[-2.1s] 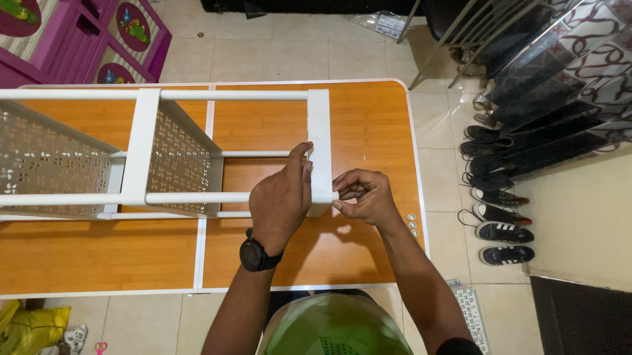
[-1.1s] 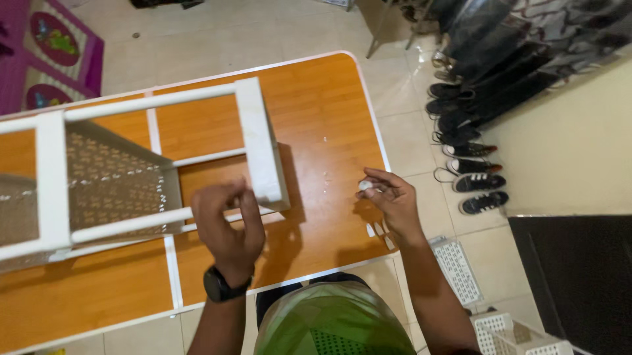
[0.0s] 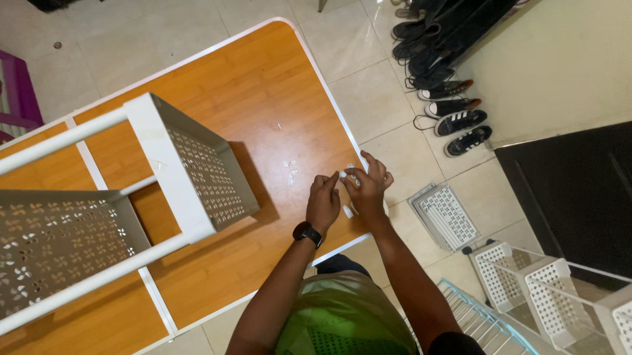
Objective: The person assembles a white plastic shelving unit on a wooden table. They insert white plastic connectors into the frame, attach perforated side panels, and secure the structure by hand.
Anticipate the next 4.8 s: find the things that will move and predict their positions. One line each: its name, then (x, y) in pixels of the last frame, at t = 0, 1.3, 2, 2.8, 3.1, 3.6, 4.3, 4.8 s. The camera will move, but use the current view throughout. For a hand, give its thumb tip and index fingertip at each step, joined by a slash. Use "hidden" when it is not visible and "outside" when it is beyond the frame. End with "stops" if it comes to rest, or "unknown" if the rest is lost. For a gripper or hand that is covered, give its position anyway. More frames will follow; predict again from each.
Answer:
white plastic shelving frame: (49, 237) (49, 237) (49, 237) (36, 221) (34, 218) (45, 214) (20, 229) (20, 228)
white perforated shelf tray: (193, 170) (193, 170) (193, 170) (172, 165) (161, 168) (162, 166) (157, 165) (156, 166)
left hand: (334, 193)/(338, 173) (334, 193)/(335, 169) (306, 231)/(304, 213) (48, 300)/outside (33, 298)/outside (94, 292)/(62, 272) (172, 236)/(163, 228) (176, 238)/(165, 231)
right hand: (343, 180)/(346, 173) (343, 175)/(343, 168) (300, 200)/(300, 182) (224, 206)/(229, 186) (214, 208)/(221, 189) (212, 204)/(217, 184) (196, 209)/(200, 199) (192, 209)/(200, 205)

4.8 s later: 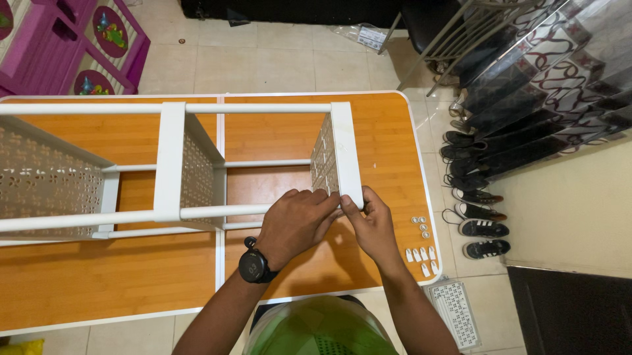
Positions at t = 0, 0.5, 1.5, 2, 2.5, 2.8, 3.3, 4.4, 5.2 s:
left hand: (337, 214)/(331, 206) (338, 215)/(329, 205) (338, 213)/(328, 207) (339, 213)/(329, 206) (339, 212)/(328, 205) (339, 211)/(328, 205) (338, 213)/(328, 209) (340, 211)/(328, 202) (288, 237)/(281, 217)
right hand: (344, 198)/(342, 199) (343, 191)/(342, 196) (341, 181)/(343, 189) (341, 179)/(343, 189) (340, 178)/(343, 189) (340, 179)/(341, 188) (339, 177)/(345, 191) (344, 178)/(345, 191) (324, 232)/(325, 215)

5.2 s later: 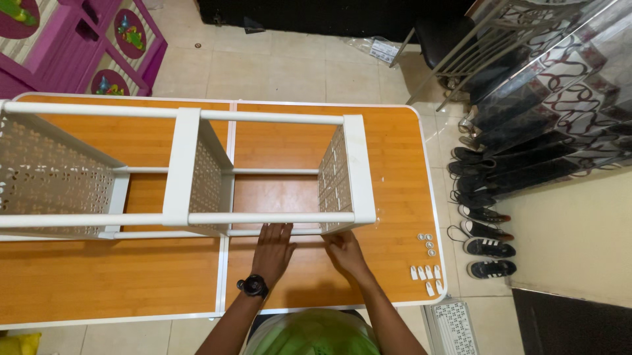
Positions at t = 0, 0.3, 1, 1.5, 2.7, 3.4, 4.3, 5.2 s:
white plastic shelving frame: (185, 171) (182, 170) (200, 164) (214, 168) (216, 172) (215, 170) (213, 167) (208, 168)
left hand: (294, 244)/(289, 224) (287, 240)/(285, 233) (293, 244)/(291, 233) (298, 239)/(295, 233) (334, 241)/(329, 235) (335, 242)/(328, 237) (290, 250)/(286, 233) (289, 254)/(290, 239)
right hand: (329, 241)/(332, 225) (324, 237)/(325, 231) (339, 224)/(337, 227) (345, 214)/(343, 225) (340, 221)/(337, 225) (340, 220)/(338, 228) (329, 244)/(329, 237) (340, 247)/(341, 240)

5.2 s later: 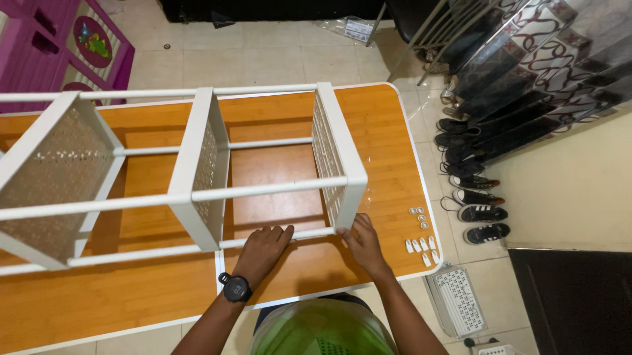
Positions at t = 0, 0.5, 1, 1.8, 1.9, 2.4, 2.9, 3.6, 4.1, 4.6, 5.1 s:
white plastic shelving frame: (196, 168) (182, 196) (175, 180) (177, 173) (177, 173) (179, 172) (176, 173) (174, 174) (177, 169) (175, 170) (185, 156)
white perforated shelf tray: (339, 161) (343, 170) (343, 166) (343, 158) (343, 159) (343, 158) (344, 156) (343, 162) (347, 162) (345, 161) (346, 149)
left hand: (290, 243)/(288, 228) (301, 248)/(297, 229) (292, 227)/(286, 215) (347, 216)/(335, 209) (347, 216)/(335, 209) (345, 217)/(336, 208) (348, 217)/(336, 208) (334, 232)/(340, 219) (315, 234)/(311, 217) (316, 231)/(315, 225) (326, 237)/(319, 232)
right hand: (339, 229)/(339, 223) (358, 210)/(353, 208) (357, 190)/(344, 188) (353, 185)/(346, 184) (353, 184)/(350, 183) (346, 183)/(346, 183) (348, 180)/(349, 190) (393, 195)/(363, 187) (325, 230)/(328, 219) (324, 229)/(325, 223) (331, 230)/(331, 225)

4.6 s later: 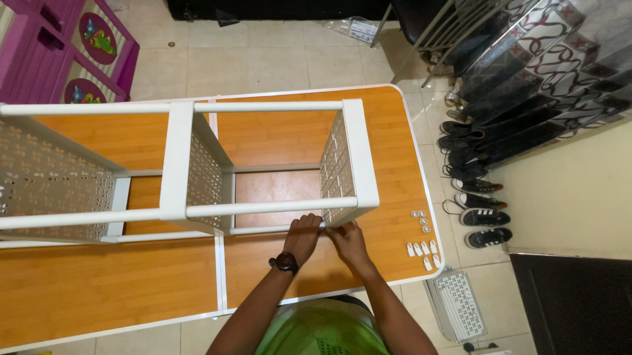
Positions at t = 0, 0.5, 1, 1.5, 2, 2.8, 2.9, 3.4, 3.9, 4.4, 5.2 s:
white plastic shelving frame: (181, 166) (191, 152) (212, 154) (203, 169) (202, 169) (200, 170) (199, 170) (195, 167) (190, 168) (198, 168) (198, 168)
white perforated shelf tray: (351, 161) (352, 149) (349, 146) (345, 151) (346, 154) (346, 154) (346, 154) (349, 150) (366, 151) (369, 146) (399, 142)
left hand: (319, 230)/(319, 224) (330, 237)/(323, 232) (345, 224)/(339, 219) (350, 225)/(343, 218) (348, 225)/(345, 219) (349, 226)/(348, 217) (350, 225)/(348, 217) (350, 224)/(342, 218) (349, 221)/(338, 222) (390, 179)/(358, 152) (382, 163)/(367, 142)
right hand: (328, 229)/(329, 223) (335, 230)/(335, 225) (351, 205)/(348, 209) (352, 199)/(351, 207) (350, 203)/(350, 210) (349, 200)/(348, 207) (349, 200)/(349, 206) (351, 198)/(353, 207) (370, 195)/(369, 199) (377, 210)/(374, 194) (423, 182)/(431, 169)

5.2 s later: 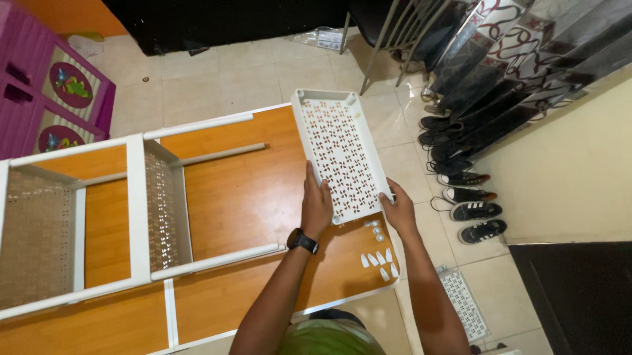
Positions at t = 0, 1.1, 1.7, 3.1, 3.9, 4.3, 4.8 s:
white plastic shelving frame: (138, 209) (138, 209) (138, 209) (18, 240) stops
white perforated shelf tray: (342, 156) (333, 165) (334, 163) (262, 177) stops
left hand: (324, 180)/(306, 161) (309, 190)/(301, 178) (328, 245)/(328, 230) (148, 258)/(138, 237) (154, 256)/(138, 231) stops
right hand: (379, 192)/(386, 177) (374, 192)/(378, 185) (369, 195)/(376, 185) (168, 280)/(175, 264) (164, 283)/(177, 275) (166, 282)/(182, 274) (166, 283)/(182, 272)

